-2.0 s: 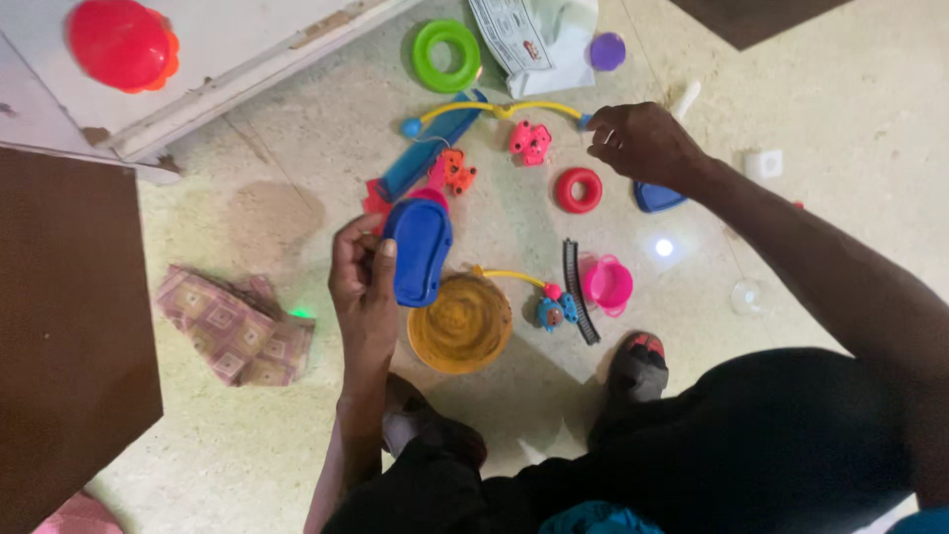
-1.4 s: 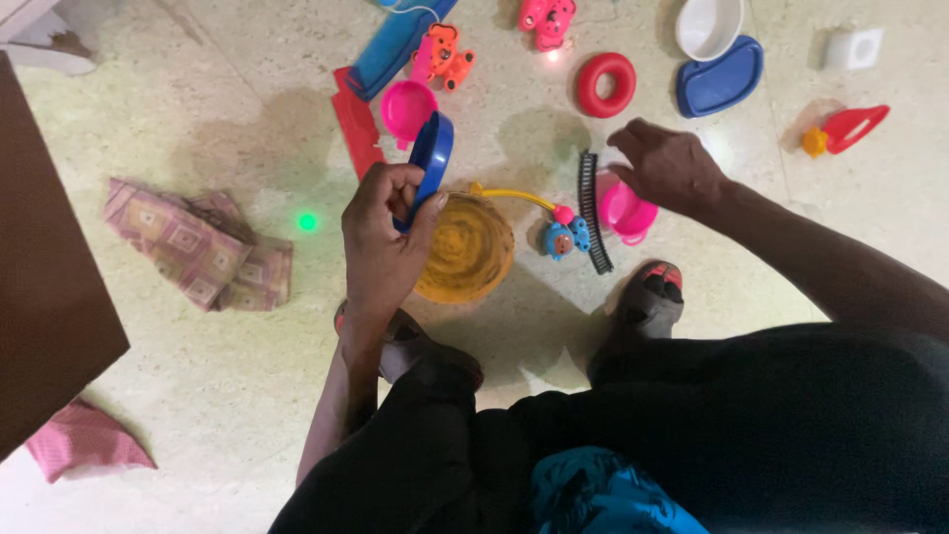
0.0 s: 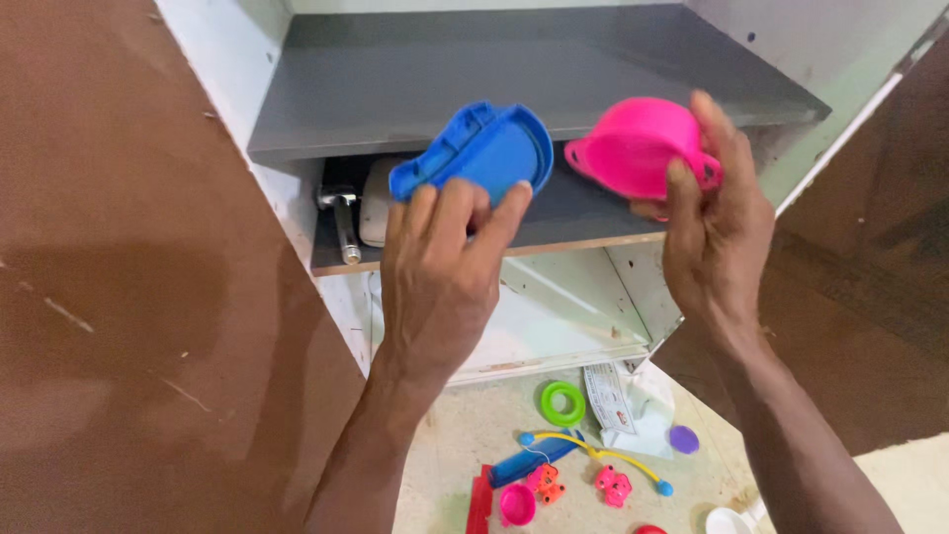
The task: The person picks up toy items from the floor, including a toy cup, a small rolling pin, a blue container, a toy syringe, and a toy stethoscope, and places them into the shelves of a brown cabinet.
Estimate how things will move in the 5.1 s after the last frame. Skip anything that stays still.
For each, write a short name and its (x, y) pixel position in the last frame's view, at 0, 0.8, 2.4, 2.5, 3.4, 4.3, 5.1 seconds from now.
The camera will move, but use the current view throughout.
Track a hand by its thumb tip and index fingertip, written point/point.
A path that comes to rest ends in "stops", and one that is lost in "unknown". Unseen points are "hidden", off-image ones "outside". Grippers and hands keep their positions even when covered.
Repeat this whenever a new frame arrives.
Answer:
blue plastic toy tray: (477, 156) (406, 120) (391, 120) hidden hidden hidden hidden
pink two-handled toy pot: (641, 148) (478, 110) (458, 117) (458, 117) hidden hidden hidden
blue plastic toy tray: outside outside outside outside outside outside (554, 143)
left hand: (498, 232)/(522, 196) (407, 144)/(422, 117) (346, 86)/(343, 106) unknown
right hand: (678, 167)/(697, 102) (496, 141)/(492, 100) (621, 288)/(630, 261) (618, 288)/(626, 264) (811, 490)/(815, 482) outside (553, 187)/(592, 160)

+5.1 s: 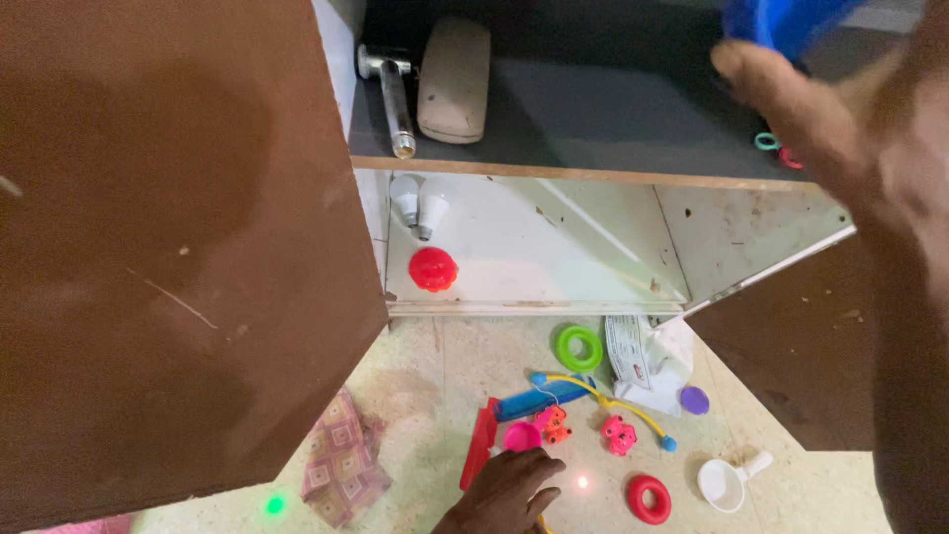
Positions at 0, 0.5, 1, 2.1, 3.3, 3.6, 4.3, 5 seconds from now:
red plastic ring: (648, 498) (648, 498) (648, 498) (648, 498) (648, 498) (648, 498) (637, 462) (801, 245)
left hand: (554, 496)/(556, 469) (529, 478)/(532, 453) (494, 494)/(497, 474) (492, 436)/(505, 449) (507, 430)/(522, 430) (496, 419)/(505, 419) (491, 494)/(486, 461) (498, 479)/(490, 452)

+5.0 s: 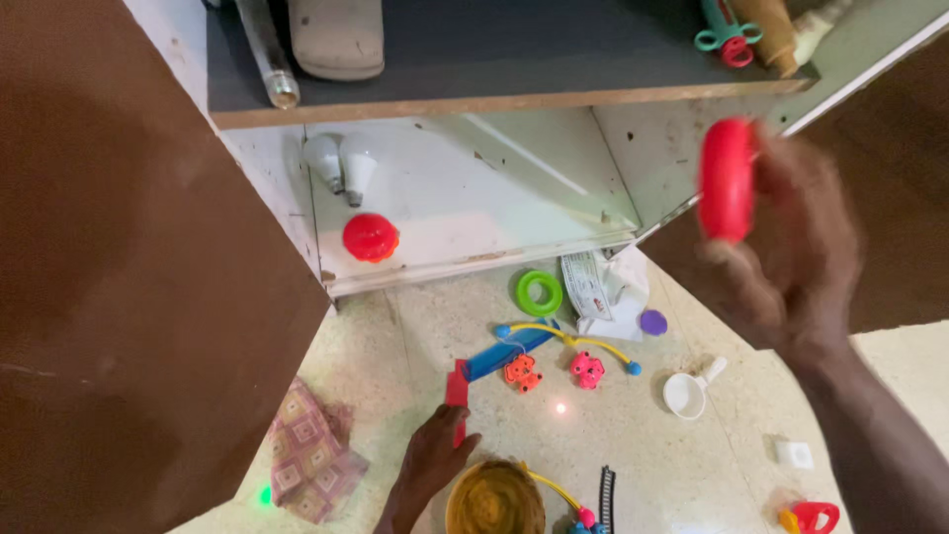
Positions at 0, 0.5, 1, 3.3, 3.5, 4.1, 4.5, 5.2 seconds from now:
red plastic ring: (727, 179) hidden hidden outside hidden hidden hidden hidden
yellow mobile arch with orange and pink animals: (571, 340) (571, 340) (571, 340) (571, 340) (571, 340) (571, 340) (558, 313) (536, 329)
left hand: (473, 439)/(463, 415) (474, 434)/(463, 408) (468, 431)/(458, 409) (456, 400)/(445, 385) (454, 407)/(445, 393) (458, 442)/(451, 424) (472, 445)/(466, 422) (460, 435)/(451, 411)

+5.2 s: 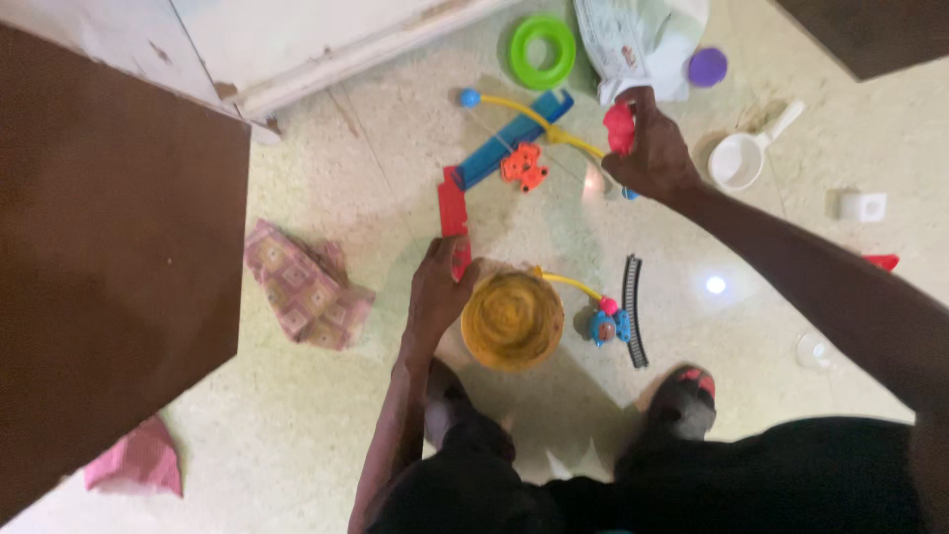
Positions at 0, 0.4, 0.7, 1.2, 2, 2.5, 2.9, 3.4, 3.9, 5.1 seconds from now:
yellow mobile arch with orange and pink animals: (555, 133) (611, 208) (616, 251) (595, 259) hidden hidden hidden hidden hidden hidden
left hand: (474, 266)/(461, 242) (585, 215)/(586, 168) (583, 244)/(580, 231) (599, 212)/(598, 176) (494, 109)/(486, 73) (441, 34)/(464, 74) unknown
right hand: (614, 152)/(627, 104) (665, 211)/(612, 141) (753, 137)/(721, 47) (699, 158)/(698, 15) outside outside unknown

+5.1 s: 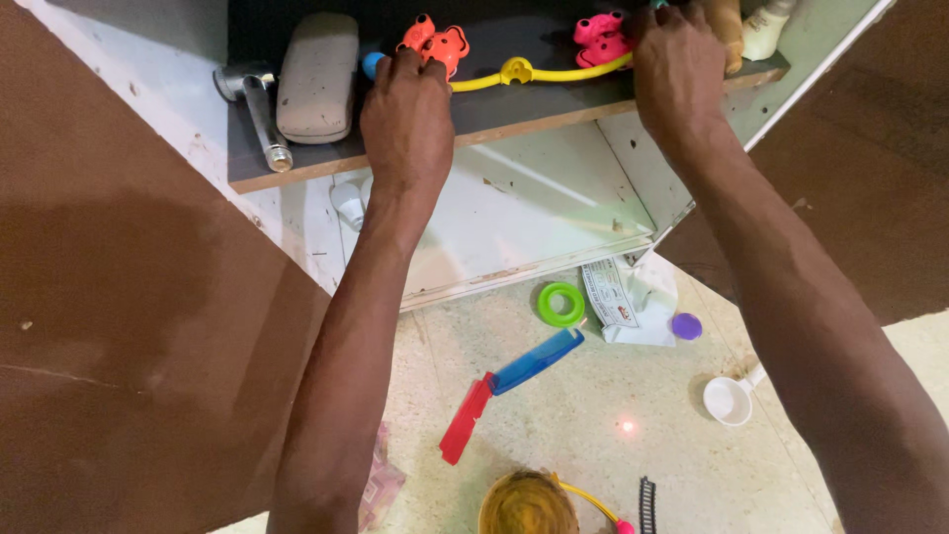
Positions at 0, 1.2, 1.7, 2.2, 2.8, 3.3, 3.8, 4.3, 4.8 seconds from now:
yellow mobile arch with orange and pink animals: (516, 71) hidden hidden hidden hidden hidden (524, 27) stops
yellow mobile arm with blue animal: (608, 513) (608, 513) (608, 513) (622, 503) (640, 455) (596, 398) (586, 411) (643, 327) (644, 161)
left hand: (436, 92)/(433, 78) (453, 123)/(430, 98) (523, 480)/(524, 436) (478, 471)/(486, 455) (493, 459)/(493, 428) (600, 458)/(591, 403) (565, 397)/(567, 371) (563, 342)/(569, 313) (547, 163)/(576, 133)

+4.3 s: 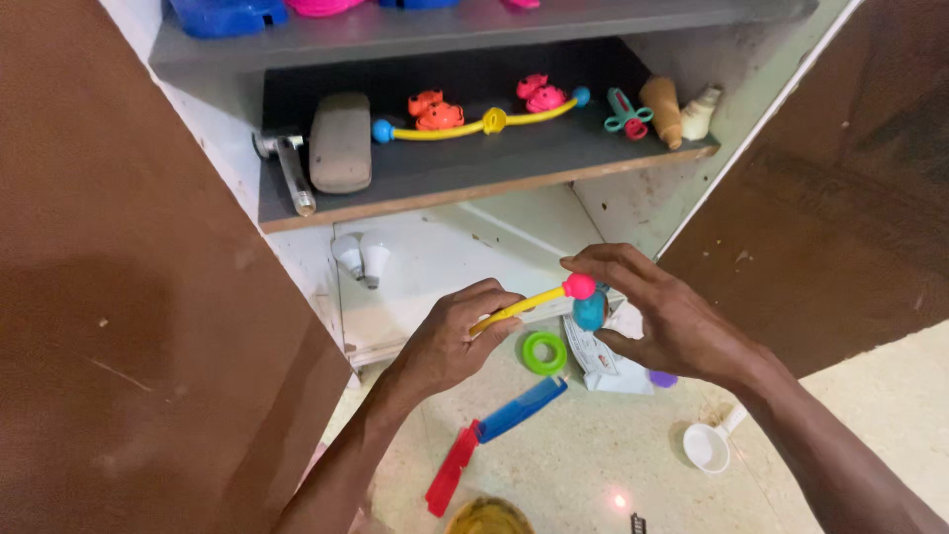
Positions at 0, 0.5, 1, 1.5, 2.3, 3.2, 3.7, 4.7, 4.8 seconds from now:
yellow mobile arch with orange and pink animals: (494, 120) (494, 120) (494, 120) (494, 120) (494, 120) (513, 130) (529, 132) (545, 116) (546, 114)
yellow mobile arm with blue animal: (560, 294) (559, 199) (523, 185) (524, 184) (522, 171) (534, 146) (558, 143) stops
left hand: (519, 324)/(523, 305) (504, 205)/(521, 187) (462, 172)/(468, 149) (451, 167)/(456, 161) (449, 165)/(449, 153) (514, 182)/(479, 150) (539, 173)/(526, 143) (531, 140)/(502, 119) (540, 137)/(512, 122)
right hand: (599, 340)/(563, 262) (588, 186)/(575, 149) (579, 147)/(562, 115) (542, 202)/(551, 171) (540, 176)/(537, 164) (558, 163)/(576, 125) (569, 147)/(573, 117) (577, 152)/(581, 136) (581, 151)/(583, 135)

